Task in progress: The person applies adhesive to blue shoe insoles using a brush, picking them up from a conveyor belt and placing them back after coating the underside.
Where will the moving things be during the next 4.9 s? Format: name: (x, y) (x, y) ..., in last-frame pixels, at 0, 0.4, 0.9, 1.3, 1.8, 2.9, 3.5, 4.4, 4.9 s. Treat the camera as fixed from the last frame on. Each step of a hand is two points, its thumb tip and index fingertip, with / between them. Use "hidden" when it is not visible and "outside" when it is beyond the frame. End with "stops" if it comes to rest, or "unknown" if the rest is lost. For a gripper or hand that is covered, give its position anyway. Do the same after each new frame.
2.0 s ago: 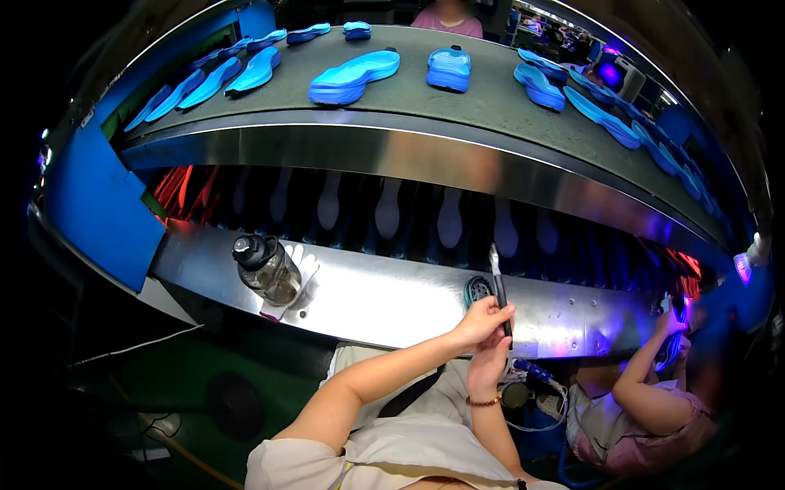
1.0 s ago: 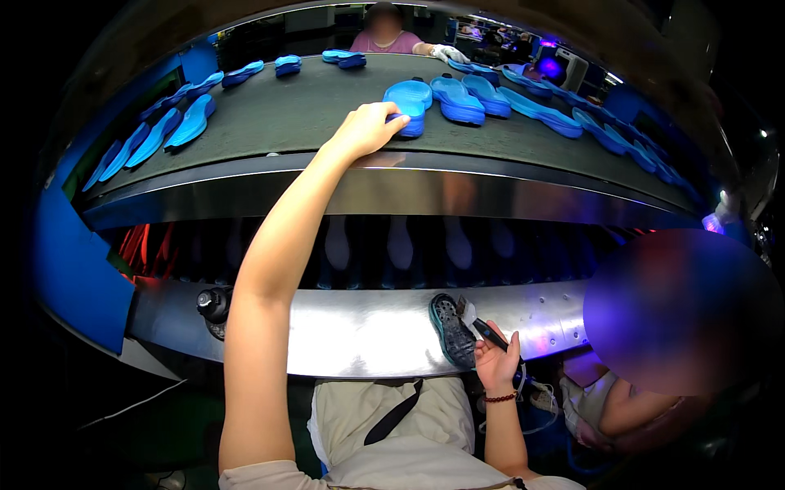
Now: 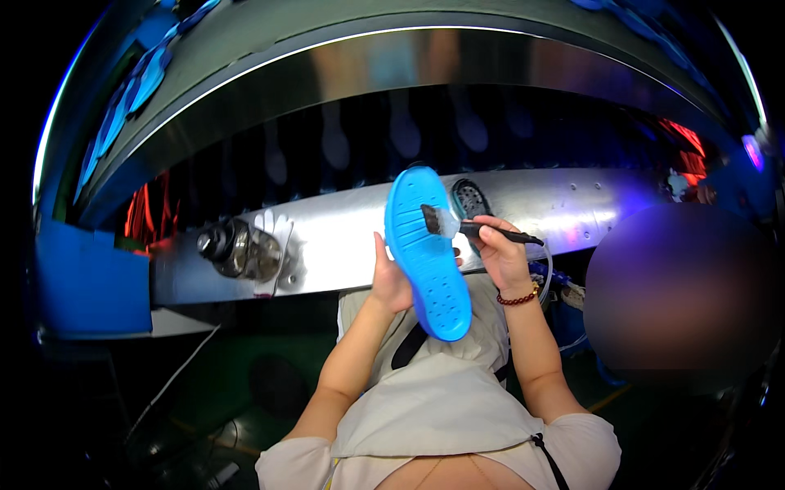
black adhesive brush with hose: (476, 229) (463, 212) (458, 297) (456, 269) (462, 277) (471, 288) (492, 302) (485, 253) (479, 298)
blue shoe sole: (427, 252) (430, 257) (393, 243) (417, 246) (385, 212) (433, 185) (456, 266) (395, 232) (397, 242)
left hand: (368, 233)/(442, 231) (383, 238)/(445, 233) (344, 226)/(407, 220) (359, 222)/(422, 213) (320, 213)/(409, 191) (373, 210)/(420, 196) (430, 251)/(448, 255) (351, 196)/(412, 189) (337, 205)/(404, 192)
right hand: (485, 231)/(476, 219) (455, 211)/(454, 201) (452, 307)/(443, 293) (455, 274)/(442, 261) (458, 289)/(448, 273) (470, 304)/(458, 285) (490, 316)/(474, 306) (479, 261)/(472, 243) (466, 311)/(455, 297)

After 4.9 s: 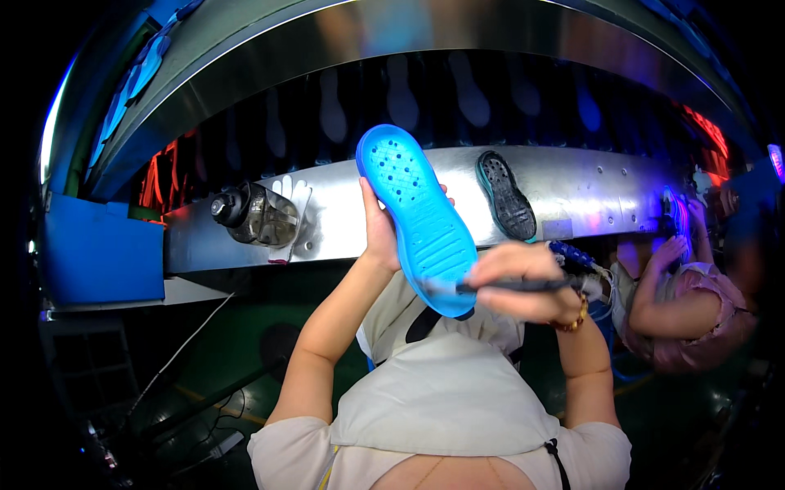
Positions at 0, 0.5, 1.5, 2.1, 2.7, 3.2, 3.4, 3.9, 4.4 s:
black adhesive brush with hose: (500, 287) (490, 284) (478, 279) (491, 256) (503, 276) (530, 273) (527, 251) (498, 238) (503, 227)
blue shoe sole: (420, 220) (399, 195) (419, 145) (431, 138) (474, 233) (459, 234) (458, 230) (473, 189) (462, 183)
left hand: (359, 178)/(430, 170) (324, 168)/(405, 144) (363, 181)/(410, 159) (370, 163)/(420, 146) (447, 206)/(466, 220) (427, 215)/(439, 224) (431, 215)/(438, 219) (411, 183)/(452, 187) (407, 182)/(447, 183)
right hand: (487, 298)/(477, 284) (478, 293)/(472, 280) (473, 286)/(473, 263) (479, 270)/(481, 248) (494, 293)/(482, 280) (518, 286)/(508, 274) (519, 267)/(511, 254) (489, 236)/(482, 228) (498, 224)/(495, 212)

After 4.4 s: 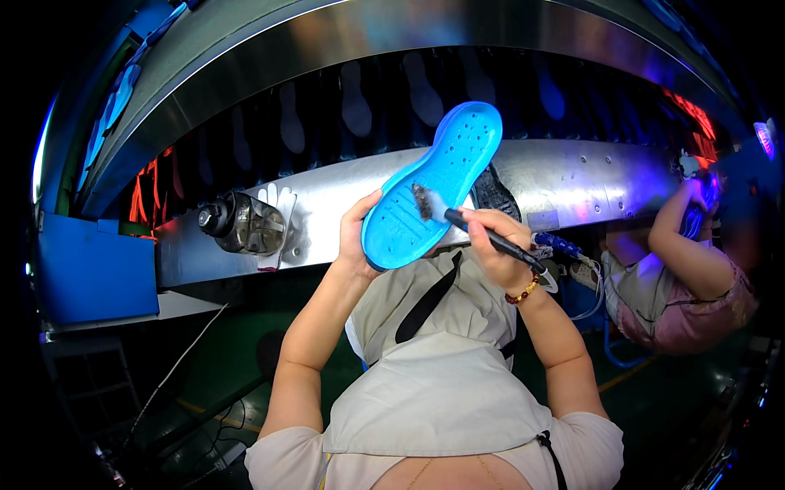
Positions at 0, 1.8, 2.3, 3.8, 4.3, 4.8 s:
black adhesive brush with hose: (476, 228) (501, 209) (494, 215) (427, 192) (462, 182) (469, 239)
blue shoe sole: (433, 186) (116, 84) stops
blue shoe sole: hidden outside outside (411, 210) (414, 215) (388, 190)
left hand: (377, 188)/(419, 186) outside outside (359, 190)/(412, 180) (353, 188)/(427, 181) (322, 182)/(408, 165)
right hand: (470, 225)/(467, 213) (518, 209)/(503, 195) (519, 215)/(502, 204) (418, 192)/(414, 177) (452, 202)/(445, 184) (458, 250)/(448, 231)

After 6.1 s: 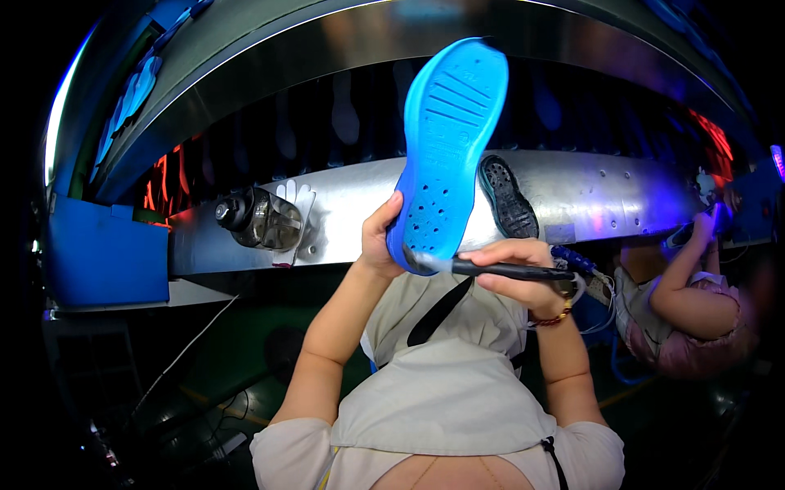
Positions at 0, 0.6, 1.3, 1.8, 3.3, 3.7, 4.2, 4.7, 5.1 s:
black adhesive brush with hose: (488, 268) (504, 281) (530, 277) (486, 238) (497, 245) (486, 283) (490, 277) (524, 284) (533, 273)
blue shoe sole: (446, 157) (478, 231) (441, 222) (440, 219) (446, 148) (438, 146) (455, 140) (494, 220) (487, 241)
left hand: (389, 188)/(443, 176) (431, 214)/(463, 226) (376, 194)/(414, 200) (388, 179)/(454, 178) (391, 182)/(449, 162) (380, 179)/(438, 157) (387, 163)/(447, 151) (446, 200)/(469, 213) (456, 216)/(464, 232)
right hand: (483, 280)/(475, 260) (502, 296)/(487, 287) (524, 291)/(516, 275) (480, 245)/(474, 231) (510, 249)/(499, 235) (477, 283)/(472, 265) (480, 294)/(475, 279) (505, 305)/(492, 294) (524, 286)/(510, 275)

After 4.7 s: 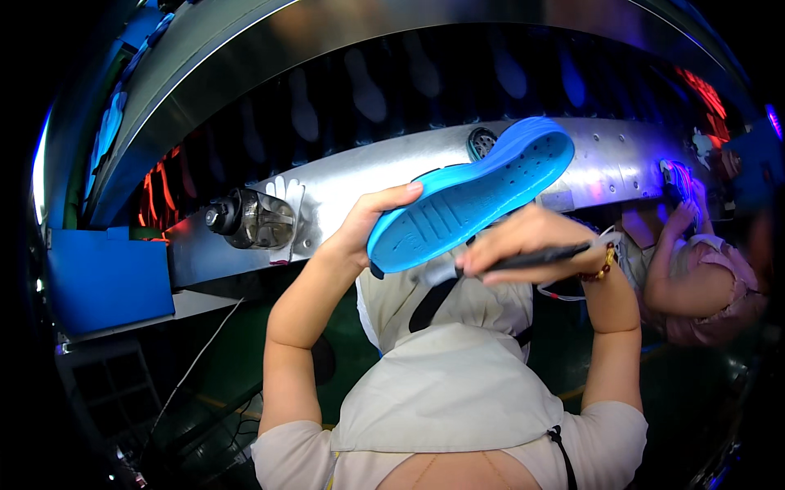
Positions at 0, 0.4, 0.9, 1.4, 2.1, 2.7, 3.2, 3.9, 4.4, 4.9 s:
black adhesive brush with hose: (505, 262) (515, 249) (529, 233) (485, 234) (479, 241) (484, 234) (500, 167) (482, 239) (477, 213) (538, 192)
blue shoe sole: (470, 198) (466, 220) (447, 215) (448, 181) (445, 175) (447, 187) (450, 196) (423, 166) (431, 176) (423, 182)
left hand: (416, 183)/(445, 192) (429, 198)/(443, 212) (405, 201)/(422, 207) (393, 179)/(443, 182) (396, 179)/(440, 177) (402, 186)/(441, 186) (424, 196)/(455, 196) (389, 180)/(422, 173) (385, 192)/(424, 179) (365, 203)/(413, 186)
right hand: (488, 285)/(472, 275) (506, 264)/(491, 254) (516, 253)/(500, 236) (478, 235)/(470, 223) (470, 236)/(469, 224) (478, 230)/(476, 218) (497, 159)/(492, 152) (488, 223)/(474, 225) (474, 212)/(469, 198) (563, 190)/(544, 182)

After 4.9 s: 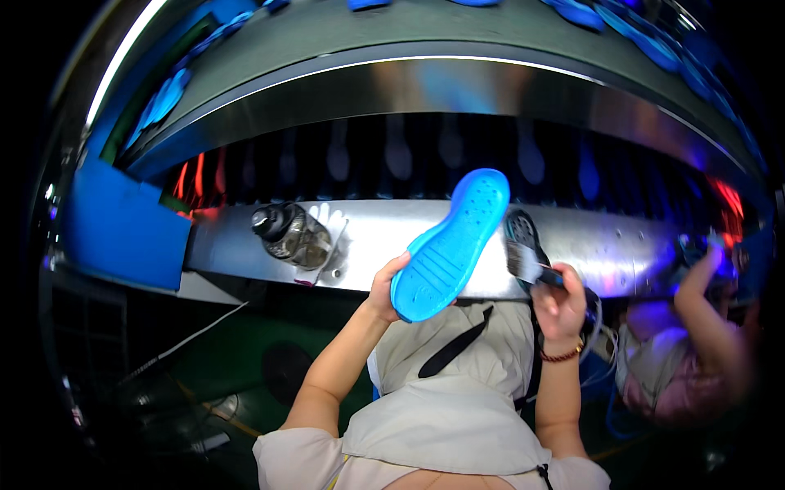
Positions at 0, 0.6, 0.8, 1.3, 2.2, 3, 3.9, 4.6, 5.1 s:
black adhesive brush with hose: (546, 273) (556, 269) (557, 271) (557, 283) (566, 264) (525, 237) (530, 278) (525, 292) (525, 317)
blue shoe sole: (451, 245) (213, 60) stops
blue shoe sole: (369, 2) (369, 2) (369, 2) outside (364, 47) (482, 269) (472, 260) (439, 217) (443, 211)
left hand: (399, 251)/(440, 247) (200, 77)/(235, 56) outside/(310, 4) (378, 15)/outside (298, 87)/(300, 74) (437, 240)/(494, 247) (415, 224)/(482, 226) (365, 206)/(457, 191) (368, 194)/(458, 183)
right hand: (568, 275)/(553, 266) (576, 273)/(565, 263) (573, 274)/(563, 266) (551, 286)/(553, 268) (560, 267)/(563, 250) (512, 239)/(510, 226) (511, 296)/(507, 281) (512, 310)/(509, 291) (516, 327)/(511, 312)

